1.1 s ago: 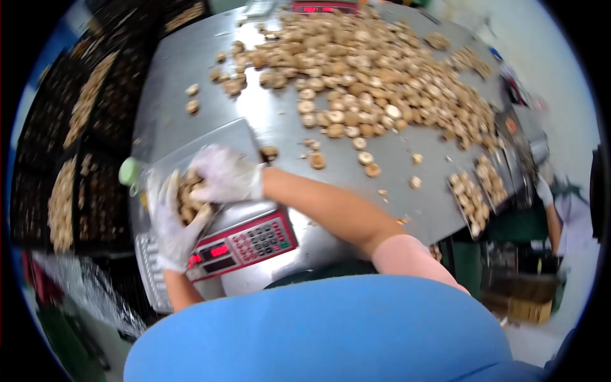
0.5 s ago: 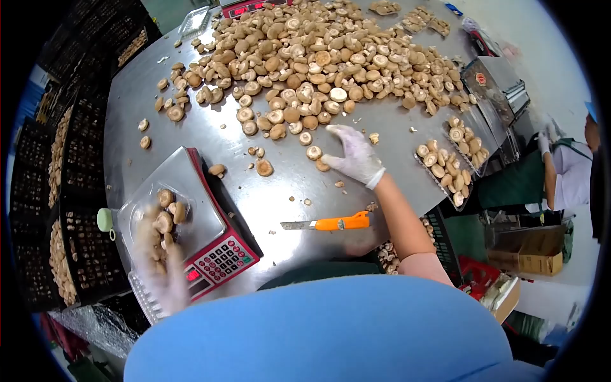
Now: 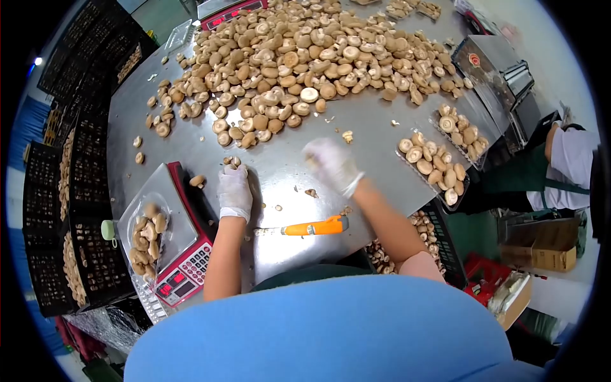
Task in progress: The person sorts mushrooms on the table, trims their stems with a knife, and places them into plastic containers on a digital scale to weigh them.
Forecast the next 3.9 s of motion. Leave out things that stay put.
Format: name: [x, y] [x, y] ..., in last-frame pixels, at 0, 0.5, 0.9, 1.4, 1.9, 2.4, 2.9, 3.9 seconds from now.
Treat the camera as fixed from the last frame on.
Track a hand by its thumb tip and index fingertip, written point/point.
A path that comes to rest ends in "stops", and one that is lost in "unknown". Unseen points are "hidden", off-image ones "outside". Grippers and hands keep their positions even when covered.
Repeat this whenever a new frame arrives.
brown upturned mushroom: [234, 164] [272, 157] [363, 196] hidden hidden hidden hidden hidden
small pale mushroom: [292, 141] [310, 138] [368, 183] hidden hidden hidden hidden hidden
small cream mushroom: [348, 165] [348, 165] [382, 206] hidden hidden hidden hidden hidden
pale mushroom scrap: [347, 137] [327, 152] hidden hidden hidden hidden hidden hidden
round mushroom with white underside: hidden hidden hidden hidden hidden [286, 101] [286, 228] hidden
brown-capped mushroom: hidden hidden hidden hidden hidden [287, 130] [288, 140] [365, 197]
left hand: [245, 178]/[242, 167] [286, 159]/[277, 148] [370, 195]/[373, 188] [365, 248]/[380, 224] [313, 233]/[309, 212] [312, 232]/[309, 215] [309, 233]/[305, 213] [341, 248]/[357, 227]
right hand: [310, 160]/[306, 157] [310, 132]/[307, 134] [370, 182]/[370, 182] [398, 185]/[399, 175] [254, 136]/[250, 113] [274, 103]/[279, 98] [304, 107]/[288, 122] [356, 195]/[353, 192]

